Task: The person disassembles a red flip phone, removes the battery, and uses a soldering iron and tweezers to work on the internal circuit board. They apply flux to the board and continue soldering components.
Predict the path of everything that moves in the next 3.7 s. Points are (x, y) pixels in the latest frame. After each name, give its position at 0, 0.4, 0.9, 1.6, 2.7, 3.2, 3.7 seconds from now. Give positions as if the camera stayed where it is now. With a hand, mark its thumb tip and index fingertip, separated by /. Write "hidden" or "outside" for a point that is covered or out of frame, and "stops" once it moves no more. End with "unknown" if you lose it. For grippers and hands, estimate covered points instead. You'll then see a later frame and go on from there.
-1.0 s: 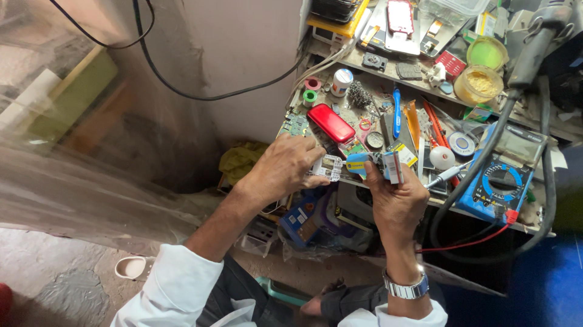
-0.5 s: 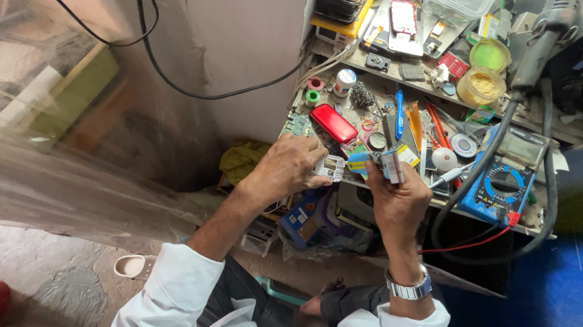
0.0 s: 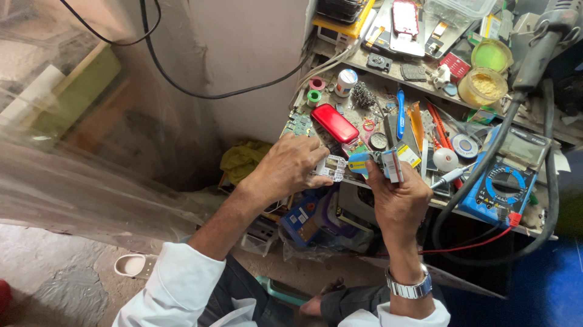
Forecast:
blue glue tube: (374, 162) (375, 164) (373, 161) (365, 160) (391, 167) (378, 171) (375, 169)
right hand: (367, 163)/(374, 167) (370, 165)/(375, 165) (367, 162)/(373, 165) (363, 157)/(368, 154) (388, 173)/(392, 165) (372, 172)/(380, 172) (368, 170)/(377, 172)

